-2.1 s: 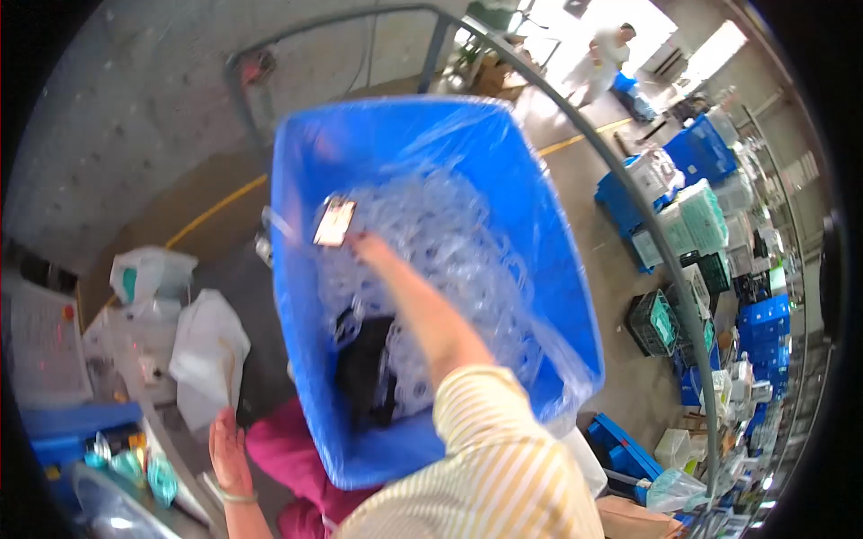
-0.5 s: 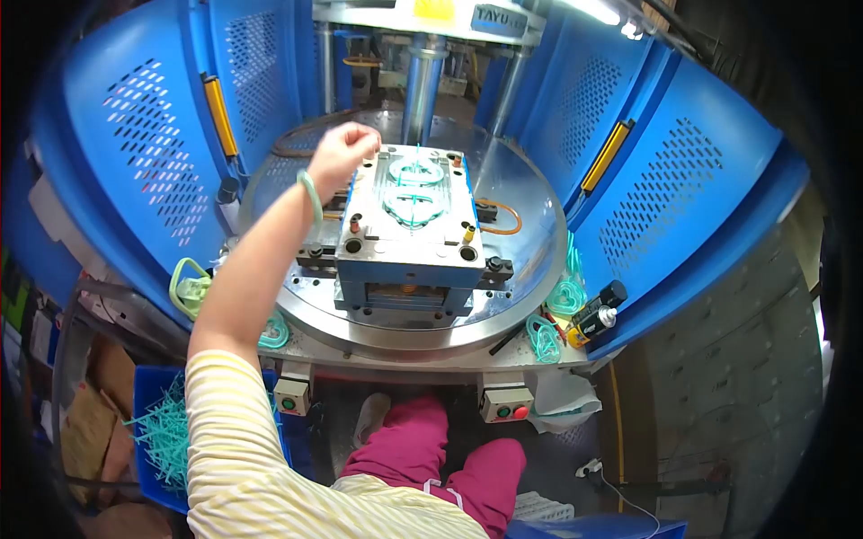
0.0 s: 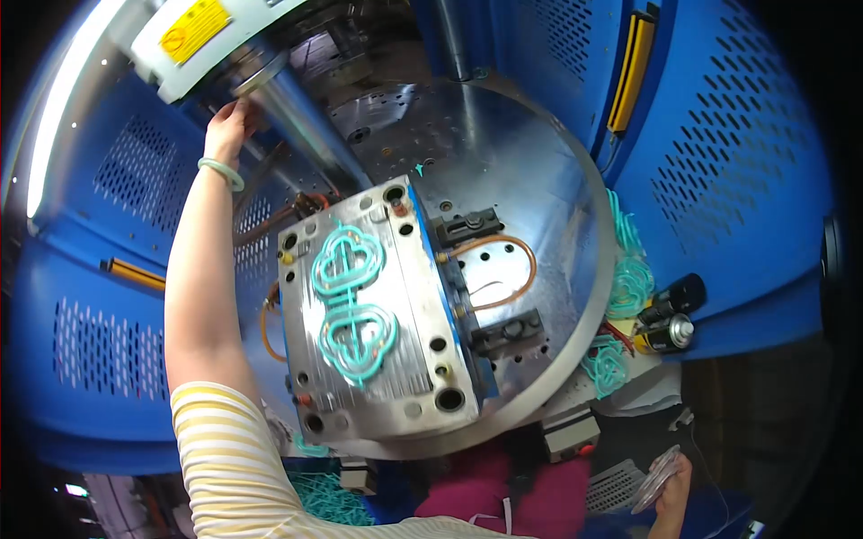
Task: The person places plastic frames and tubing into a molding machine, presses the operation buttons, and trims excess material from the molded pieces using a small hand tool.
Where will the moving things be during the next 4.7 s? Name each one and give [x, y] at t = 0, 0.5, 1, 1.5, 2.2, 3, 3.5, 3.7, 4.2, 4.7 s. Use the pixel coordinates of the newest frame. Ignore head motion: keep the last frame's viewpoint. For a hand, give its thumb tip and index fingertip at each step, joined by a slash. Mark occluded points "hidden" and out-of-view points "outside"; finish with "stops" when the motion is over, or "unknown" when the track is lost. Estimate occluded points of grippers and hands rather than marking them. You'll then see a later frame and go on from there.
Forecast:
clear cloud-shaped plastic frame: [654, 478] [641, 447] [642, 445] [602, 434] outside [488, 536] [455, 537] [448, 536] [456, 537] outside
clear cloud-shaped plastic frame: [658, 482] [645, 453] [647, 450] [609, 434] outside [494, 538] outside [451, 538] outside outside
left hand: [245, 99]/[250, 101] [263, 66]/[276, 66] [264, 87]/[272, 86] [240, 440]/[245, 432] outside [302, 523]/[284, 513] outside outside outside outside/[271, 536]
right hand: [664, 464]/[665, 457] [654, 443]/[657, 425] [652, 438]/[656, 427] [610, 421]/[602, 413] [551, 532]/[535, 534] [483, 524]/[472, 525] [452, 527]/[444, 528] [448, 530]/[441, 531] [451, 537]/[455, 526] outside/[472, 538]

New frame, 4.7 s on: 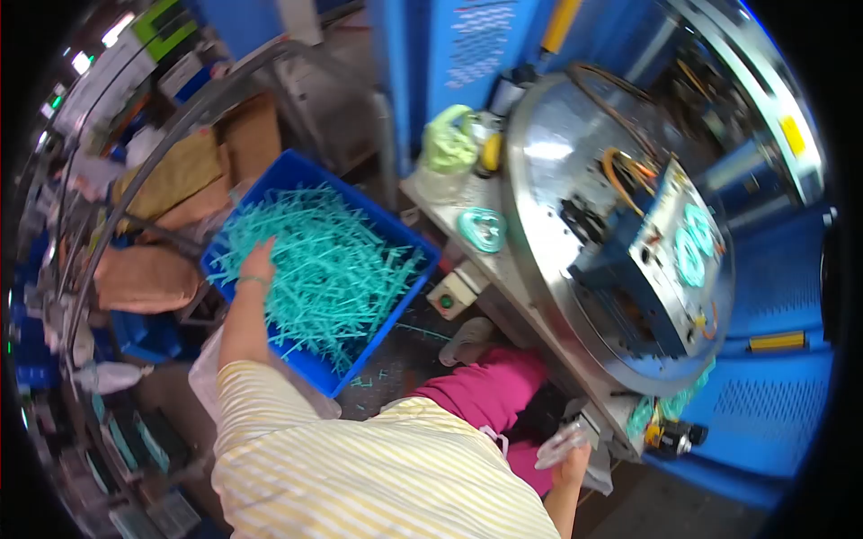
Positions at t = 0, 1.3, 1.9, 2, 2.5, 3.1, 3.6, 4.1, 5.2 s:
clear cloud-shaped plastic frame: [561, 442] [565, 468] [591, 504] [595, 510] [599, 516] [661, 424] [723, 247] [697, 230] [698, 228]
clear cloud-shaped plastic frame: [564, 449] [565, 472] [588, 507] [592, 512] [596, 519] [658, 434] [693, 334] [703, 265] [705, 268]
teal-rimmed cloud-shaped molded piece: [699, 230] [701, 234] [711, 349] [659, 429] [594, 514] [627, 408] [682, 219] [680, 206] [661, 229]
teal-rimmed cloud-shaped molded piece: [688, 257] [688, 262] [723, 383] [675, 454] [589, 530] [630, 406] [684, 222] [683, 208] [665, 228]
left hand: [269, 267]/[271, 235] [684, 247]/[702, 232] [712, 351]/[757, 342] [670, 430]/[719, 414] [603, 527]/[641, 493] [642, 406]/[655, 391] [693, 220]/[696, 215] [685, 192]/[690, 190] [676, 217]/[692, 215]
right hand: [573, 444]/[568, 433] [577, 467]/[574, 462] [598, 509]/[597, 505] [601, 514]/[601, 509] [596, 525]/[603, 519] [663, 439]/[670, 430] [725, 277]/[726, 289] [707, 240]/[705, 244] [705, 245]/[707, 233]

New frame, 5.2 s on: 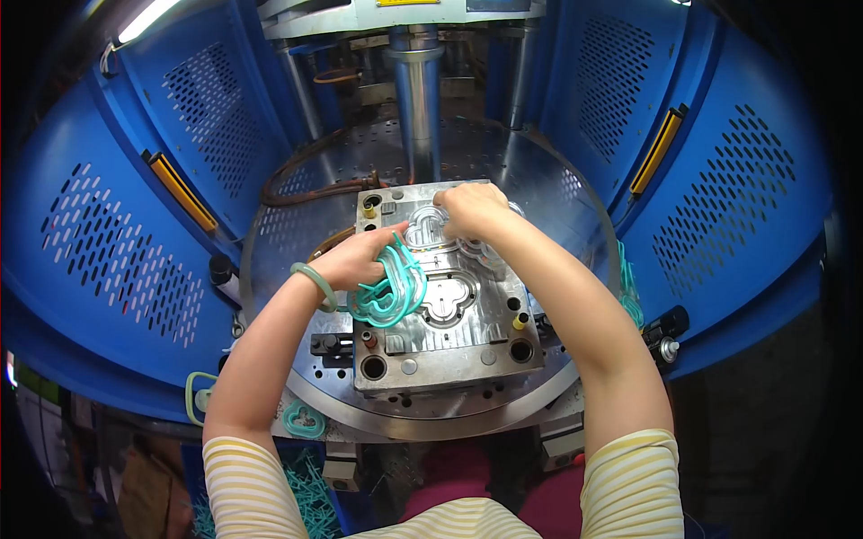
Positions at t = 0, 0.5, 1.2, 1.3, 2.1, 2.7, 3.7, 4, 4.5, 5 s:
clear cloud-shaped plastic frame: [483, 247] [481, 249] [490, 248] [491, 250] [521, 275] [427, 383] [433, 417] [456, 373] [443, 289] [440, 289]
teal-rimmed cloud-shaped molded piece: [398, 280] [400, 279] [405, 285] [408, 283] [376, 321] [395, 458] [403, 491] [398, 458] [388, 393] [388, 387]
teal-rimmed cloud-shaped molded piece: [382, 296] [382, 295] [386, 298] [388, 296] [359, 334] [367, 479] [367, 509] [376, 475] [377, 406] [376, 399]
left hand: [386, 265]/[407, 231] [387, 265]/[405, 226] [388, 264]/[405, 243] [388, 263]/[402, 248] [398, 285]/[407, 273] [374, 446]/[383, 430] [375, 487]/[386, 459] [381, 440]/[385, 415] [384, 354]/[431, 326] [383, 349]/[432, 321]
right hand: [455, 231]/[448, 213] [457, 232]/[450, 215] [457, 233]/[441, 211] [456, 233]/[440, 212] [491, 213]/[483, 207] unknown

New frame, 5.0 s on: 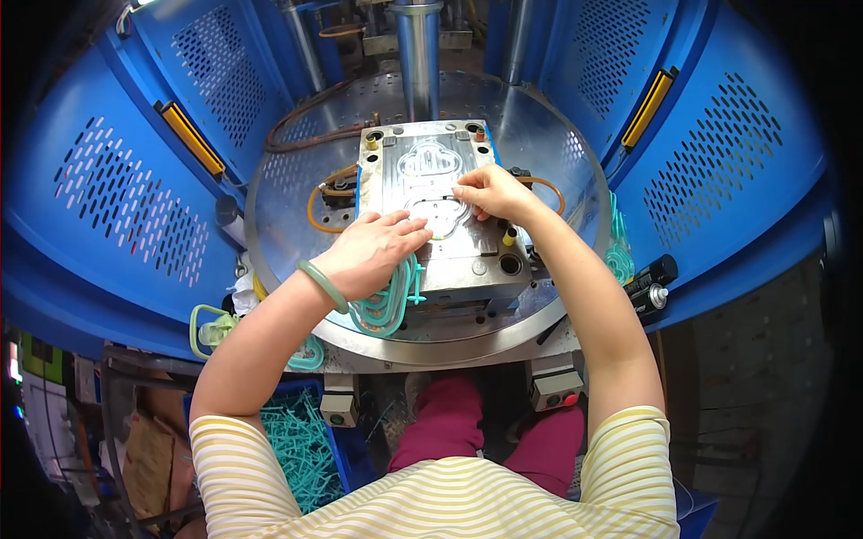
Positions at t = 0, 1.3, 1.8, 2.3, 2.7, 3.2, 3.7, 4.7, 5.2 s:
teal-rimmed cloud-shaped molded piece: [386, 294] [398, 290] [345, 440] [365, 455] [368, 453] [362, 454] [408, 458] [407, 463] [405, 522]
teal-rimmed cloud-shaped molded piece: [374, 306] [387, 301] [344, 448] [361, 462] [367, 462] [355, 459] [401, 467] [387, 484] outside
small black trimming knife: [550, 330] [550, 330] [550, 330] [550, 330] [550, 330] [550, 330] [550, 330] [479, 440] [418, 489]
left hand: [381, 257]/[427, 232] [392, 253]/[425, 235] [325, 432]/[332, 413] [349, 450]/[354, 432] [349, 449]/[352, 435] [343, 450]/[348, 434] [395, 450]/[394, 438] [390, 464]/[393, 451] [419, 524]/[431, 507]
right hand: [454, 192]/[455, 197] [456, 235]/[455, 197] [554, 401]/[556, 393] [535, 435]/[543, 422] [537, 423]/[540, 411] [541, 425]/[543, 415] [549, 357]/[555, 347] [489, 438]/[485, 431] [406, 497]/[406, 496]

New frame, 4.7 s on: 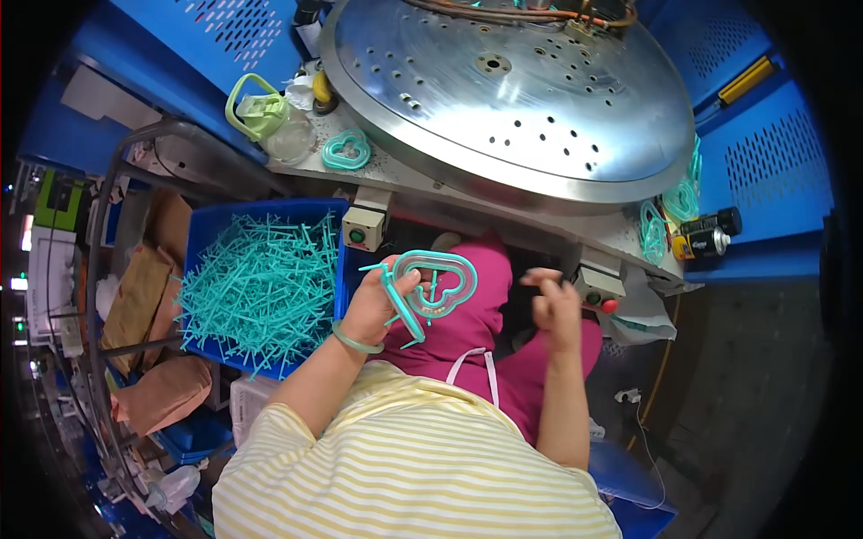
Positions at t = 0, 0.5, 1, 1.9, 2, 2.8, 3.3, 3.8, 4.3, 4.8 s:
teal-rimmed cloud-shaped molded piece: [437, 282] [413, 355] [384, 366] [306, 293] [303, 293] [323, 321] [322, 340] [325, 292] [301, 320] [320, 325]
teal-rimmed cloud-shaped molded piece: [402, 305] [367, 400] [345, 394] [243, 340] [257, 333] [311, 328] [320, 352] [326, 304] [303, 328] [300, 326]
small black trimming knife: [531, 280] [451, 301] [428, 331] [328, 258] [324, 267] [354, 284] [330, 295] [359, 271] [317, 296] [335, 326]
left hand: [418, 274]/[424, 262] [438, 355]/[456, 341] [327, 353]/[322, 349] [233, 327]/[230, 314] [241, 327]/[239, 310] [292, 331]/[286, 323] [313, 349]/[326, 346] [311, 351]/[327, 342] [257, 358]/[236, 341] [281, 327]/[311, 309]
right hand: [538, 287]/[536, 278] [429, 317]/[425, 319] [400, 324]/[407, 341] [314, 280]/[324, 285] [310, 285]/[316, 284] [337, 308]/[343, 303] [325, 330]/[332, 322] [340, 291]/[351, 283] [310, 319]/[322, 316] [314, 367]/[320, 332]

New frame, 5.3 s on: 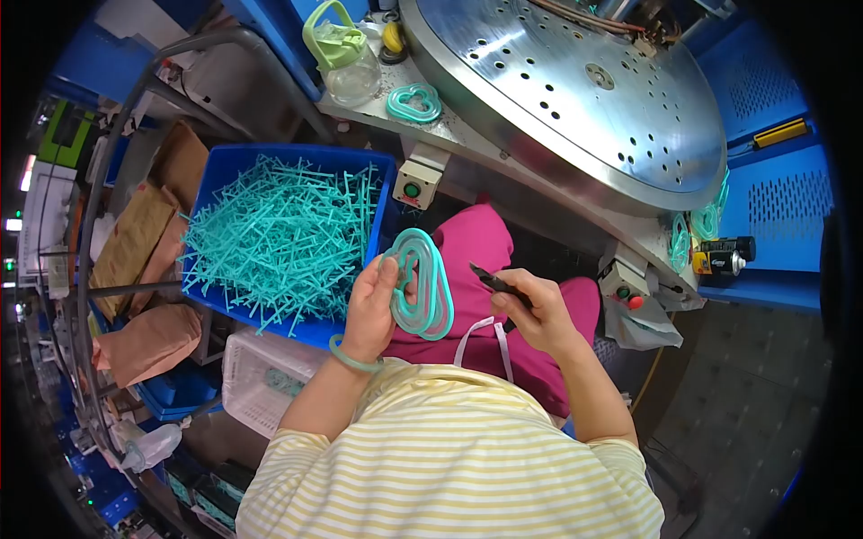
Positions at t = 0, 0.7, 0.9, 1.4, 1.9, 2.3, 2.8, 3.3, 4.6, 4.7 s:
teal-rimmed cloud-shaped molded piece: [427, 287] [440, 292] [441, 294] [447, 301] [449, 308] [474, 292] [457, 272] [457, 276] [468, 282] [468, 284]
teal-rimmed cloud-shaped molded piece: [413, 280] [429, 279] [430, 283] [441, 285] [444, 293] [466, 288] [445, 268] [444, 271] [455, 278] [456, 280]
small black trimming knife: [499, 284] [478, 302] [478, 301] [488, 300] [505, 259] [518, 255] [507, 259] [486, 290] [483, 300] [483, 300]
left hand: [388, 258]/[411, 264] [410, 254]/[434, 263] [413, 256]/[436, 267] [421, 259]/[444, 273] [432, 265]/[450, 280] [459, 293]/[459, 265] [459, 314]/[464, 297] [460, 316]/[453, 303] [468, 315]/[458, 305] [468, 316]/[458, 306]
right hand: [496, 297]/[493, 283] [486, 308]/[483, 293] [490, 299]/[487, 286] [491, 312]/[496, 292] [504, 277]/[506, 266] [488, 266]/[479, 245] [503, 276]/[497, 247] [496, 303]/[499, 279] [495, 312]/[501, 290] [496, 313]/[502, 291]

